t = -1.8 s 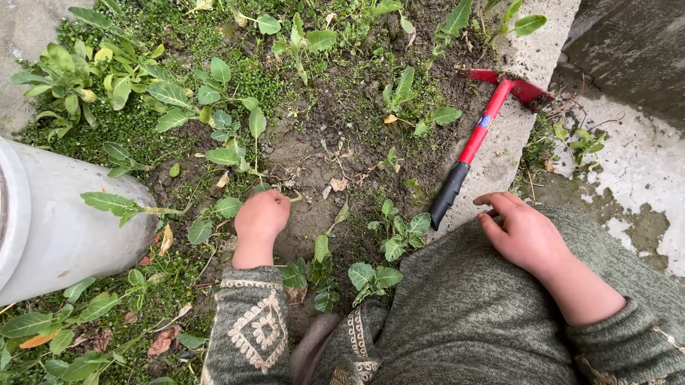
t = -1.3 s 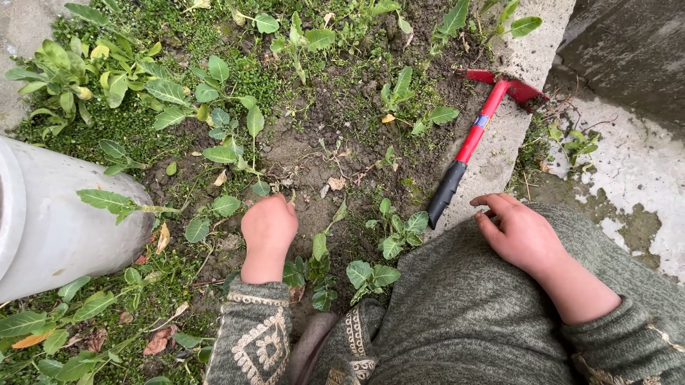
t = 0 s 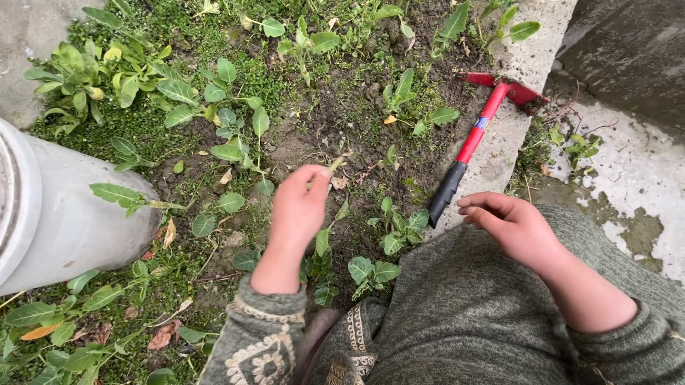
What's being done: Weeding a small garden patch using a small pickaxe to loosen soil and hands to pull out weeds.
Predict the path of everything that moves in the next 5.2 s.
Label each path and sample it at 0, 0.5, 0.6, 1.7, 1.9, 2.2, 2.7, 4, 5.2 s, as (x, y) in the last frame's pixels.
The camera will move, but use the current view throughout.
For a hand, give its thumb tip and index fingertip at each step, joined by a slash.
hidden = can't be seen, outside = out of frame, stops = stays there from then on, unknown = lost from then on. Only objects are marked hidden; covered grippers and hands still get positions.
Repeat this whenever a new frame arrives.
pale green weed stalk with root: (334, 165) (478, 197) (512, 188) hidden hidden hidden hidden hidden hidden
oval green leaf on long stem: (260, 122) (260, 122) (260, 122) (260, 122) (264, 120) (288, 123) (395, 127) hidden hidden
left hand: (322, 179)/(331, 177) (459, 224)/(465, 193) (442, 215)/(446, 192) (266, 167)/(272, 174) (263, 166)/(263, 165) (265, 166)/(271, 159) (393, 178)/(391, 174) (268, 185)/(264, 169) (259, 181)/(257, 170)
right hand: (471, 211)/(460, 202) (493, 187)/(483, 189) (527, 180)/(518, 183) (505, 206)/(497, 197) (504, 206)/(497, 197) (502, 207)/(496, 198) (463, 221)/(445, 192) (511, 207)/(503, 194) (513, 208)/(505, 198)

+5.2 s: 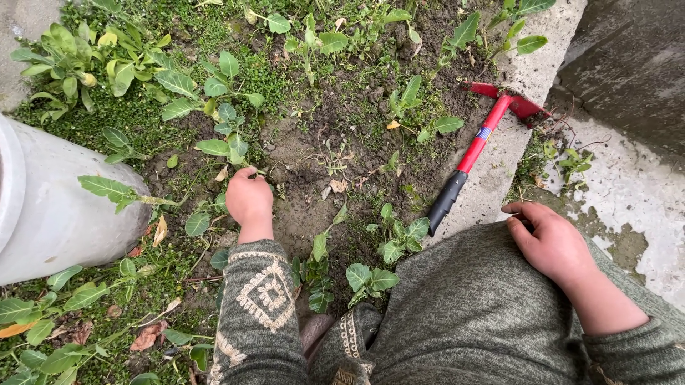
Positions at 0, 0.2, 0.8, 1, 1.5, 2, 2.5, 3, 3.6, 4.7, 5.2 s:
small red pickaxe with black grip: (484, 134) (484, 134) (484, 134) (484, 134) (484, 134) (484, 134) (484, 134) (484, 134) (490, 137) (502, 134) (486, 141)
small round blue-green leaf: (253, 176) (305, 188) (457, 222) (478, 227) (578, 149) (554, 193) stops
left hand: (256, 180)/(254, 169) (264, 181)/(251, 165) (459, 227)/(468, 216) (461, 231)/(475, 210) (414, 214)/(413, 199) (367, 123)/(371, 115) (352, 120)/(360, 116) (343, 127)/(346, 110) (328, 136)/(320, 125) (292, 155)/(293, 150) (330, 175)/(334, 173)
right hand: (511, 221)/(503, 210) (511, 222)/(503, 211) (452, 252)/(449, 218) (478, 236)/(464, 225) (508, 202)/(513, 183) (472, 238)/(468, 218) (470, 237)/(465, 219) (444, 209)/(445, 181) (455, 197)/(480, 195) (478, 193)/(495, 190) (460, 220)/(471, 186)

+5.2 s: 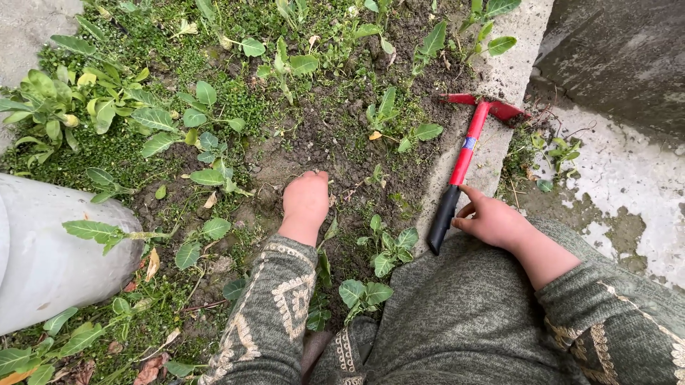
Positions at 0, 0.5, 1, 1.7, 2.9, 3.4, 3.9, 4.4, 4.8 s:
small red pickaxe with black grip: (469, 143) (469, 143) (469, 143) (469, 143) (469, 143) (489, 133) (566, 128) (548, 137) (483, 115)
bunch of thin weed sprigs: (326, 182) (286, 168) (296, 168) (507, 172) hidden hidden hidden hidden hidden
left hand: (321, 190)/(324, 187) (291, 174)/(290, 170) (305, 175)/(304, 174) (495, 183)/(498, 172) (384, 207)/(380, 192) (329, 188)/(331, 176) (315, 184)/(315, 168) (331, 203)/(326, 191) (354, 196)/(347, 173)
right hand: (453, 224)/(461, 188) (456, 220)/(456, 198) (460, 215)/(457, 197) (468, 196)/(475, 172) (440, 216)/(441, 193) (476, 199)/(493, 176) (563, 222)/(553, 180) (535, 220)/(529, 201) (501, 177)/(505, 168)

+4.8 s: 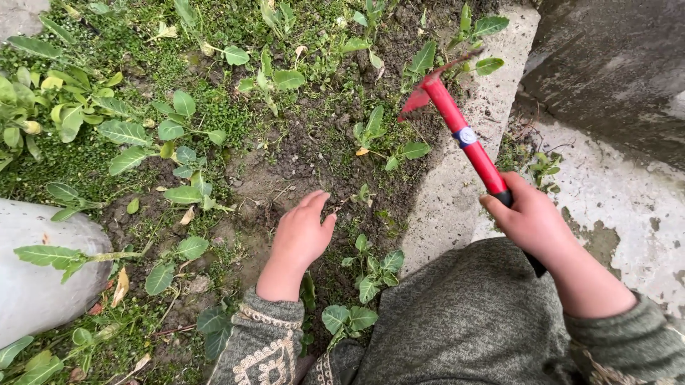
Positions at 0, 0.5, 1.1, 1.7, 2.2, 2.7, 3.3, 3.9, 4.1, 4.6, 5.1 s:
small red pickaxe with black grip: (467, 139) (454, 142) (440, 123) (415, 132) (424, 146) (409, 136) (441, 138) (431, 133) (420, 136) (425, 140) (428, 144)
left hand: (336, 216)/(329, 191) (373, 192)/(369, 170) (410, 161)/(396, 157) (378, 168)/(357, 142) (393, 173)/(357, 148) (390, 167)/(357, 143) (379, 152)/(361, 134) (371, 159)/(357, 138) (372, 159)/(358, 137) stops
right hand: (483, 200)/(488, 191) (478, 202)/(487, 183) (451, 188)/(461, 171) (434, 190)/(447, 181) (446, 206)/(457, 195) (427, 191)/(438, 178) (444, 208)/(455, 192) (442, 202)/(456, 190) (428, 198)/(442, 189) (432, 198)/(446, 191) (447, 202)/(460, 193)

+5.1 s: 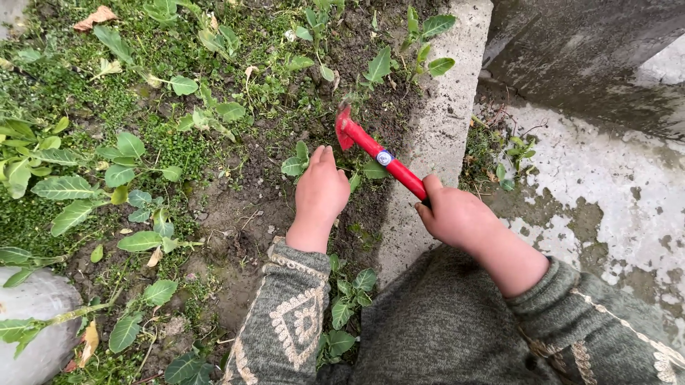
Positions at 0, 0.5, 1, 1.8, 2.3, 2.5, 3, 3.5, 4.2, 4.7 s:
small red pickaxe with black grip: (384, 158) (487, 152) (403, 149) (402, 145) (467, 147) (467, 161) (433, 170) (400, 174) (482, 161) (555, 154)
left hand: (340, 175)/(327, 151) (347, 173)/(337, 147) (351, 183)/(339, 156) (354, 181)/(341, 154) (349, 180)/(337, 152) (357, 179)/(351, 147) (338, 166)/(335, 160) (335, 165)/(335, 164) (340, 165)/(340, 166) (376, 174)/(370, 162)
right hand: (415, 211)/(428, 198) (510, 216)/(517, 204) (427, 204)/(431, 195) (427, 201)/(431, 193) (484, 213)/(488, 196) (502, 212)/(500, 208) (475, 208)/(471, 192) (438, 194)/(447, 191) (518, 184)/(523, 187) (567, 198)/(582, 201)

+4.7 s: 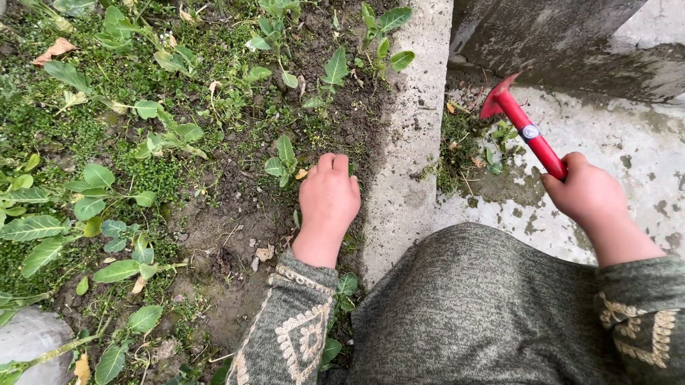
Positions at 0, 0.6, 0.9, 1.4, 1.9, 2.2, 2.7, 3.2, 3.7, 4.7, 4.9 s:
small red pickaxe with black grip: (530, 133) (461, 163) (471, 157) (506, 137) (510, 153) (527, 115) (461, 139) (468, 135) (464, 133) (481, 147) (526, 125)
left hand: (349, 175)/(343, 163) (374, 202)/(363, 180) (388, 211)/(377, 187) (387, 226)/(383, 195) (387, 231)/(384, 197) (392, 233)/(384, 198) (385, 232)/(379, 199) (384, 229)/(380, 199) (383, 228)/(379, 199) (388, 231)/(383, 196) (389, 235)/(384, 197)
right hand: (546, 176)/(562, 177) (495, 200)/(494, 198) (497, 195)/(500, 196) (531, 176)/(529, 178) (541, 181)/(546, 185) (528, 164)/(539, 151) (476, 181)/(484, 167) (470, 180)/(482, 168) (468, 177)/(477, 165) (511, 172)/(511, 180) (553, 156)/(562, 164)

